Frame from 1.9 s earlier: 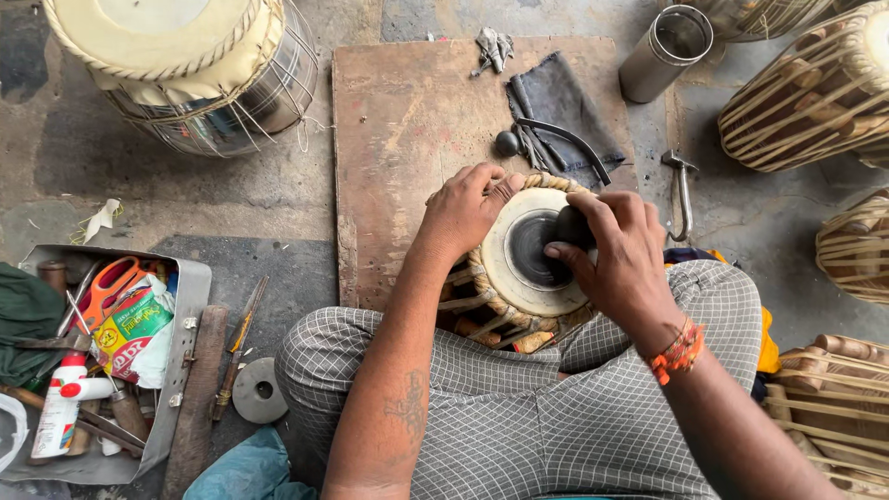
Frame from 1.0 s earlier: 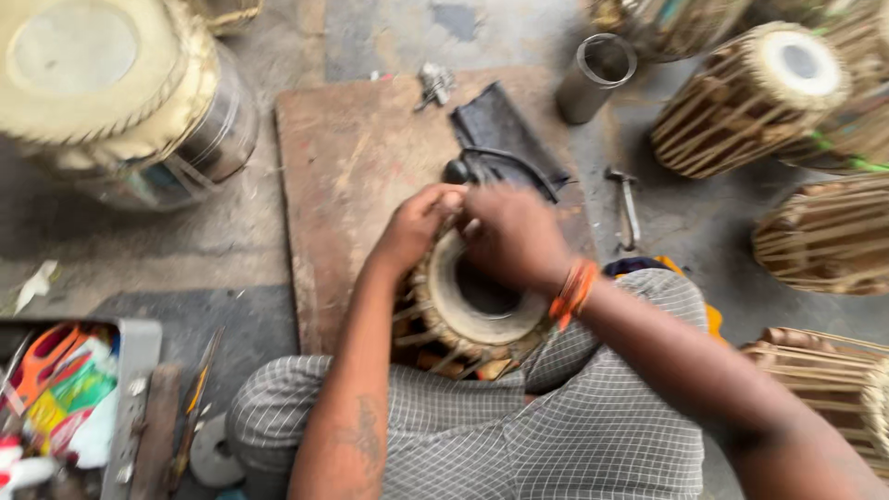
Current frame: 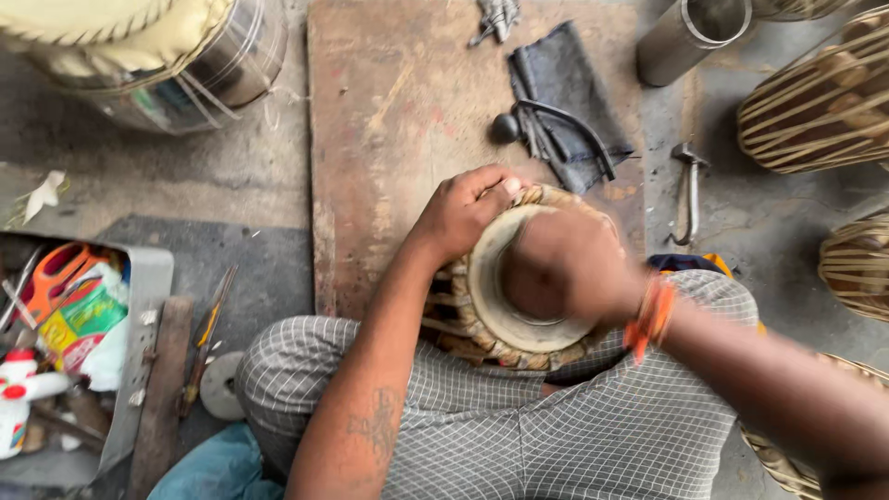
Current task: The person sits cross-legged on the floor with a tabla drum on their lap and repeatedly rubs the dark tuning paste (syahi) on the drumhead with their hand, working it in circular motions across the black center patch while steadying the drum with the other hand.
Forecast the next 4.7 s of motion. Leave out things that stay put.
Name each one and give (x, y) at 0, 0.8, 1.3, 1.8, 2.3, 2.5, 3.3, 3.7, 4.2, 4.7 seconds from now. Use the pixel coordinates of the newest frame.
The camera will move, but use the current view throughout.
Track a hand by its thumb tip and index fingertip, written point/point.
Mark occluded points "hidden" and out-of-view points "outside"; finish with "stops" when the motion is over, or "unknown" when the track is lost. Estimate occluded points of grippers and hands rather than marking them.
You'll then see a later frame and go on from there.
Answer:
small tabla drum with black center patch: (525, 282) (526, 278) (531, 268) (524, 271) (515, 275) (522, 267) (518, 273) (506, 253) (515, 263) (523, 266)
left hand: (512, 183)/(520, 182) (512, 187)/(514, 181) (509, 185)/(511, 185) (509, 179)/(512, 179) (501, 181)/(512, 183) (499, 181)/(506, 181) (492, 175)/(503, 178) (465, 149)/(451, 168) (502, 189)/(505, 164) (508, 191)/(509, 168)
right hand: (511, 285)/(527, 260) (525, 293)/(533, 275) (507, 332)/(525, 317) (509, 301)/(525, 284) (493, 304)/(494, 277) (489, 306)/(497, 287) (472, 298)/(483, 282) (482, 267)/(492, 249) (479, 308)/(490, 289) (490, 325)/(508, 311)

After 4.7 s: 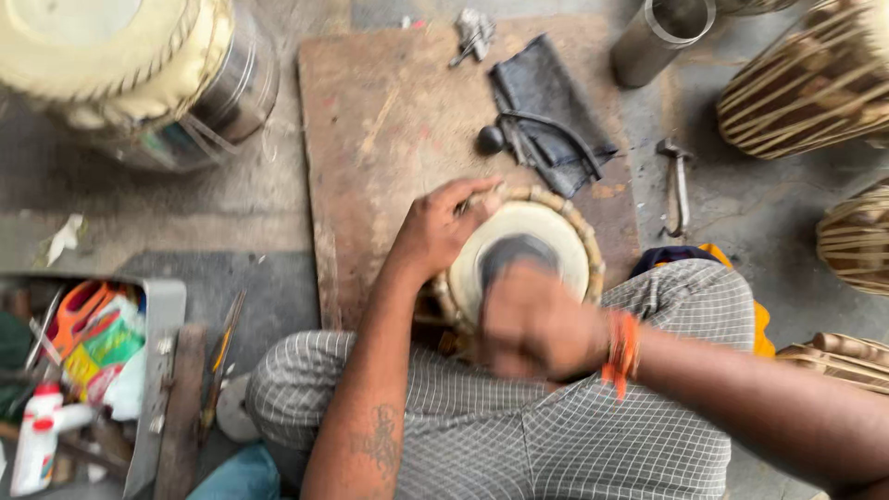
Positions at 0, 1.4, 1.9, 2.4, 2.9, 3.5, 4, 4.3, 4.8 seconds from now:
left hand: (492, 202)/(493, 180) (487, 191)/(488, 178) (484, 189)/(486, 177) (480, 190)/(483, 179) (483, 188)/(483, 182) (476, 184)/(450, 191) (500, 205)/(504, 186) stops
right hand: (484, 331)/(500, 316) (486, 322)/(502, 307) (478, 304)/(491, 288) (476, 295)/(490, 278) (471, 322)/(484, 306) (485, 264)/(497, 253) (498, 328)/(510, 313) (494, 314)/(509, 299) (504, 340)/(517, 318)

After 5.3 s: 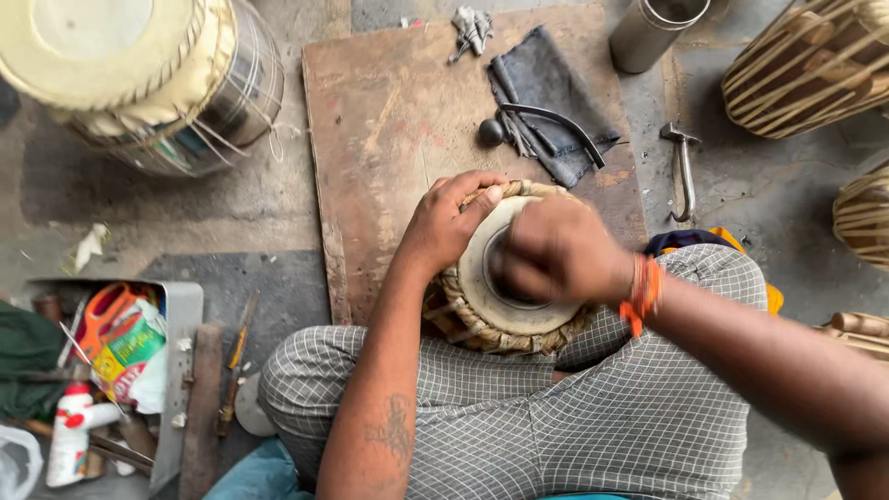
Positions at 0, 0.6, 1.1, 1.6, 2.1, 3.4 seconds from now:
black polishing stone: (510, 253) hidden hidden hidden hidden (512, 221)
left hand: (498, 195)/(499, 182) (496, 196)/(500, 182) (495, 191)/(499, 180) (497, 185)/(498, 177) (490, 179)/(484, 167) (493, 181)/(501, 173)
right hand: (507, 297)/(519, 281) (504, 320)/(523, 303) (496, 291)/(507, 275) (501, 303)/(508, 282) (501, 328)/(512, 301) (494, 268)/(507, 249)

